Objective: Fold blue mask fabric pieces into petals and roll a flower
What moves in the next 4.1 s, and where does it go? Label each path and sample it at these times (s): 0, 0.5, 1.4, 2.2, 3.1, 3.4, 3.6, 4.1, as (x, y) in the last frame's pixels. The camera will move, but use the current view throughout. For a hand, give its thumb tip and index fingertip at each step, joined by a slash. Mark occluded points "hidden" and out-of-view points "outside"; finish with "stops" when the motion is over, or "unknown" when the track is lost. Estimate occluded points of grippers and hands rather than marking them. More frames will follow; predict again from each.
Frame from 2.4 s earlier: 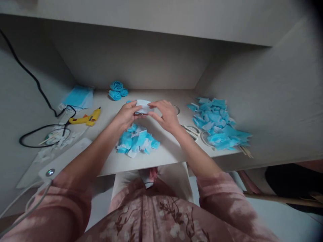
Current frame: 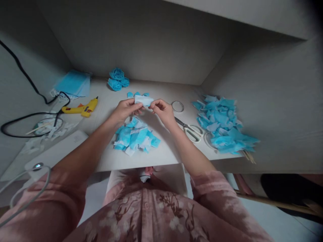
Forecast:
blue and white mask fabric piece: (144, 101) (146, 103) (148, 102) (145, 107) (146, 108) (152, 121) stops
thin roll of white tape: (177, 106) (177, 106) (177, 106) (177, 106) (178, 106) (179, 107) (171, 110) (166, 104)
left hand: (145, 104)/(143, 106) (145, 105)/(144, 109) (146, 106)/(145, 106) (142, 103)/(142, 107) (140, 104)/(141, 109) (150, 113)/(149, 102) (159, 104)/(162, 96) (162, 107)/(162, 110)
right hand: (150, 105)/(151, 107) (151, 104)/(153, 97) (149, 106)/(150, 96) (149, 113)/(142, 111) (180, 108)/(176, 104) (180, 112)/(179, 111) (176, 112)/(174, 112) (192, 128)/(191, 119)

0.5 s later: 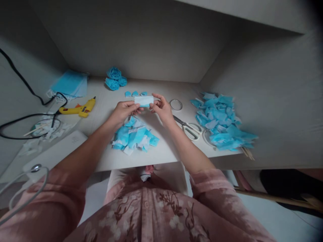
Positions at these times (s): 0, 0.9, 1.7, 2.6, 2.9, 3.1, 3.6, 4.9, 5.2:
blue and white mask fabric piece: (144, 101) (145, 101) (143, 106) (143, 107) (150, 120) (150, 120) (150, 120) hidden hidden
thin roll of white tape: (176, 105) (176, 105) (176, 105) (176, 105) (178, 105) (170, 108) (165, 103) (160, 105) (163, 109)
white-handled scissors: (187, 127) (187, 127) (187, 127) (187, 127) (187, 127) (187, 127) (187, 127) (173, 134) (172, 133)
left hand: (142, 104)/(142, 108) (144, 105)/(143, 104) (139, 102)/(139, 106) (138, 103)/(139, 108) (148, 112)/(147, 101) (156, 103)/(160, 95) (159, 105)/(159, 109) (153, 107)/(157, 116) (155, 117)/(157, 123)
right hand: (148, 103)/(151, 95) (146, 105)/(147, 95) (147, 111)/(140, 110) (179, 106)/(174, 102) (179, 110)/(177, 109) (174, 110)/(172, 110) (191, 126)/(189, 117) (176, 133)/(161, 134) (173, 129)/(164, 134)

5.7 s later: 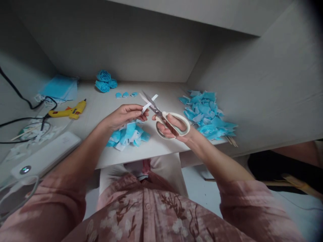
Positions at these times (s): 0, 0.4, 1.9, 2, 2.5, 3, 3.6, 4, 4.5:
thin roll of white tape: (150, 103) (148, 107) (148, 105) (149, 105) (153, 104) (150, 113) (150, 108) (149, 110) (147, 120)
white-handled scissors: (163, 118) (154, 128) (159, 122) (160, 122) (162, 123) (160, 125) (156, 129) (153, 130) (155, 135)
left hand: (144, 113)/(146, 115) (144, 112)/(139, 119) (144, 108)/(143, 120) (144, 108)/(145, 119) (140, 109)/(146, 113) (145, 114)/(143, 118) (145, 112)/(141, 117) (145, 111)/(147, 114) (136, 110)/(140, 124)
right hand: (165, 115)/(156, 123) (155, 125)/(147, 131) (160, 116)/(151, 125) (161, 117)/(152, 126) (163, 117)/(154, 127) (159, 120)/(151, 129) (154, 126)/(148, 134) (144, 135)/(148, 133) (148, 144)/(148, 141)

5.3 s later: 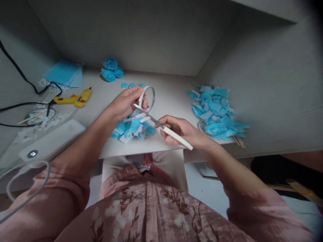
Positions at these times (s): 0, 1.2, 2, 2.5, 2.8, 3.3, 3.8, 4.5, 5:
thin roll of white tape: (147, 99) (157, 100) (159, 98) (159, 102) (160, 103) (153, 110) (144, 99) (153, 103) (159, 105)
white-handled scissors: (165, 128) (169, 119) (168, 116) (169, 123) (169, 124) (167, 132) (173, 120) (173, 127) (168, 122)
left hand: (147, 85)/(144, 96) (151, 90)/(145, 104) (150, 92)/(151, 103) (151, 103)/(147, 108) (154, 104)/(147, 109) (149, 105)/(147, 114) (144, 86)/(151, 95) (151, 94)/(146, 105) (157, 100)/(151, 110)
right hand: (160, 143)/(157, 130) (174, 111)/(160, 124) (172, 101)/(157, 118) (171, 110)/(162, 128) (172, 114)/(161, 129) (166, 132)/(156, 137) (177, 128)/(163, 123) (183, 121)/(162, 132) (177, 114)/(156, 127)

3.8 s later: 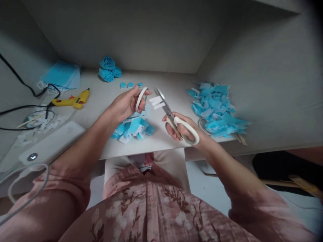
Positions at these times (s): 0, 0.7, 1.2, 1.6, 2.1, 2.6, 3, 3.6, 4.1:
thin roll of white tape: (142, 99) (152, 103) (158, 105) (159, 103) (159, 101) (161, 105) (168, 114) (184, 91) (188, 101)
white-handled scissors: (172, 119) (173, 126) (168, 121) (168, 120) (172, 122) (175, 128) (185, 139) (191, 160) (221, 125)
left hand: (141, 85)/(149, 95) (149, 93)/(145, 105) (155, 99)/(150, 110) (154, 98)/(155, 107) (152, 99)/(157, 106) (147, 109)/(153, 112) (170, 112)/(162, 116) (183, 92)/(178, 98) (188, 103)/(181, 109)
right hand: (176, 128)/(162, 122) (182, 120)/(161, 132) (175, 113)/(155, 127) (173, 108)/(153, 124) (178, 111)/(162, 128) (180, 119)/(161, 133) (185, 136)/(167, 144) (185, 167)/(179, 156) (225, 126)/(207, 117)

